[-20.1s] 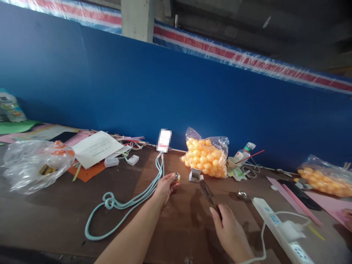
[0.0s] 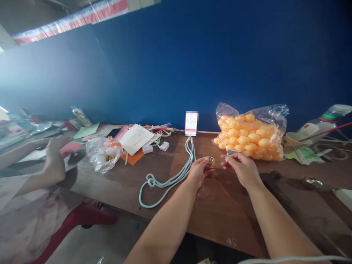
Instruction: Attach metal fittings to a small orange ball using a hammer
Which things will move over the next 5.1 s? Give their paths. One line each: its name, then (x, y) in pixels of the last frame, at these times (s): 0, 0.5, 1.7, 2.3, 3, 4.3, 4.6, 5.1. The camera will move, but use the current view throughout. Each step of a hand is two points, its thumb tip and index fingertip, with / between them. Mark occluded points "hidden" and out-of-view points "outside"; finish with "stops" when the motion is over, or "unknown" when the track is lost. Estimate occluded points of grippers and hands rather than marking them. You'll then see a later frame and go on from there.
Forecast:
small metal pin: (225, 158) (220, 159) (223, 162) (220, 162) (216, 160) stops
right hand: (225, 157)/(227, 160) (222, 159)/(223, 157) (223, 160)/(223, 160) (220, 160)/(221, 159) (221, 160)/(220, 158) (217, 162)/(217, 162) stops

